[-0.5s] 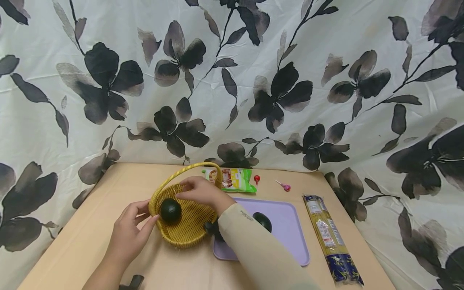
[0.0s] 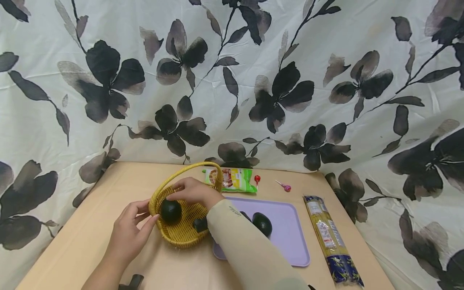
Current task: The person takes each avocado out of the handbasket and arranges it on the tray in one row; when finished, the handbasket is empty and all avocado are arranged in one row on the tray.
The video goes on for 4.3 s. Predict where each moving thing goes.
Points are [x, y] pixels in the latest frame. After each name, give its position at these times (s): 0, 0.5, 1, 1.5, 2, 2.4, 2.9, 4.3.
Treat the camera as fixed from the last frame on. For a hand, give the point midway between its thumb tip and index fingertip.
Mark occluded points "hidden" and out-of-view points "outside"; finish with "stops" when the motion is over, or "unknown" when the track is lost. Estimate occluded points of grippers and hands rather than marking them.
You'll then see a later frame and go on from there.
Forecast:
dark green avocado: [171, 211] [171, 211] [170, 218] [173, 219] [176, 212] [179, 203] [180, 196] [222, 198]
right hand: [166, 195] [160, 202] [161, 212] [165, 217] [167, 208] [168, 202] [167, 191] [215, 193]

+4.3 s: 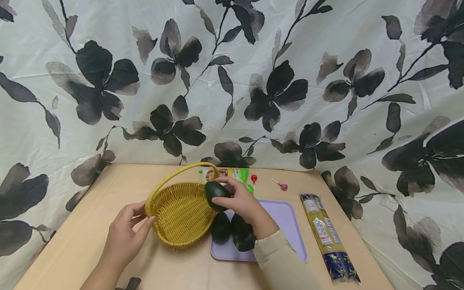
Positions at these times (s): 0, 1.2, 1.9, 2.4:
dark green avocado: [217, 195] [266, 207] [277, 216] [278, 225]
right hand: [210, 190] [263, 201] [277, 208] [276, 217]

